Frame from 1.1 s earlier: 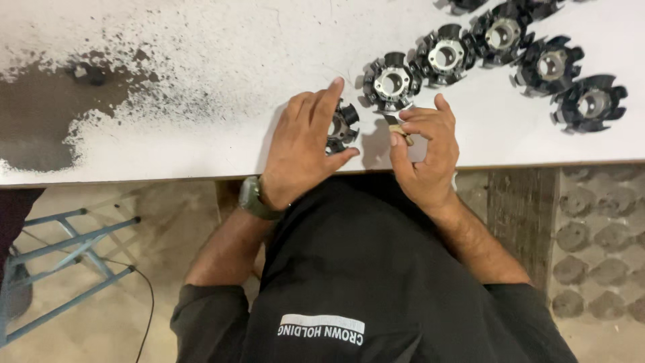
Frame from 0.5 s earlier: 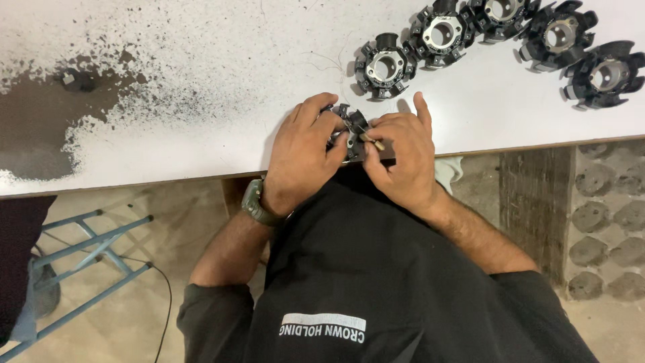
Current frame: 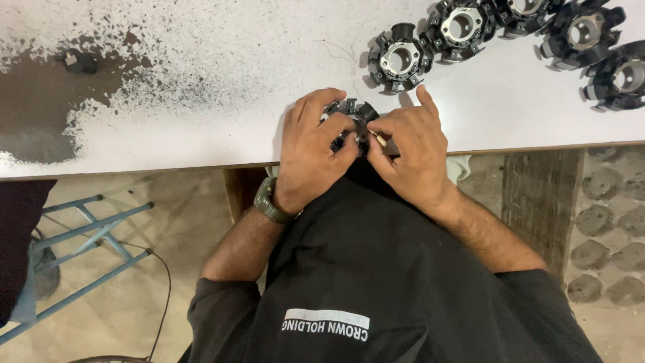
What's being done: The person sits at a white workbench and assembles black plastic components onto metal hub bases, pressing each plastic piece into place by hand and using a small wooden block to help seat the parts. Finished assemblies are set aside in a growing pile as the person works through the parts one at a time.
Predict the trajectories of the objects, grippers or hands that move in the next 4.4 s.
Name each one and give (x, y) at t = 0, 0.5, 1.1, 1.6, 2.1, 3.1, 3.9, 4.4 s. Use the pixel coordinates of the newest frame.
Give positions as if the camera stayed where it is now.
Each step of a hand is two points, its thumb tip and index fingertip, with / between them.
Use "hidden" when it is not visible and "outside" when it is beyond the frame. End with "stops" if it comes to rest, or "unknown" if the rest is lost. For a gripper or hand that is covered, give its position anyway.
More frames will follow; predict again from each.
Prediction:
small blade with wooden-colored grip: (379, 138) (379, 137) (374, 138) (380, 130) (384, 128) hidden hidden (430, 115)
left hand: (350, 136)/(347, 126) (351, 129)/(345, 126) (351, 130)/(348, 125) (348, 125)/(339, 110) (343, 123)/(338, 107) (340, 124)/(340, 115) (338, 133)/(337, 128) (372, 150)/(351, 97)
right hand: (374, 135)/(375, 125) (373, 136)/(377, 127) (375, 134)/(371, 129) (375, 124)/(379, 118) (373, 126)/(376, 118) (366, 137)/(367, 129) (365, 133)/(368, 130) (421, 120)/(428, 112)

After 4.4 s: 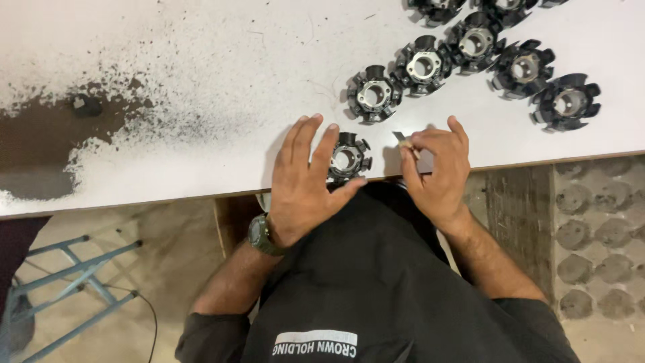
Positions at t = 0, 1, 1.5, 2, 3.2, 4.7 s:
metal hub with black plastic pieces: (344, 159) (420, 63) (421, 84) (644, 33) hidden hidden
metal hub with black plastic pieces: (475, 42) (475, 42) (475, 42) (475, 42) (567, 73) outside
metal hub with black plastic pieces: (523, 70) (519, 64) (481, 39) outside hidden hidden
metal hub with black plastic pieces: (435, 6) (435, 6) (435, 6) (435, 6) outside hidden
left hand: (356, 175)/(334, 129) (430, 98)/(426, 11) (424, 123)/(440, 44) (583, 100)/outside (497, 32)/outside (389, 37)/(396, 25)
right hand: (398, 148)/(404, 140) (486, 94)/(518, 70) (454, 74)/(482, 42) outside (515, 104)/(546, 79) (578, 61)/(630, 34)

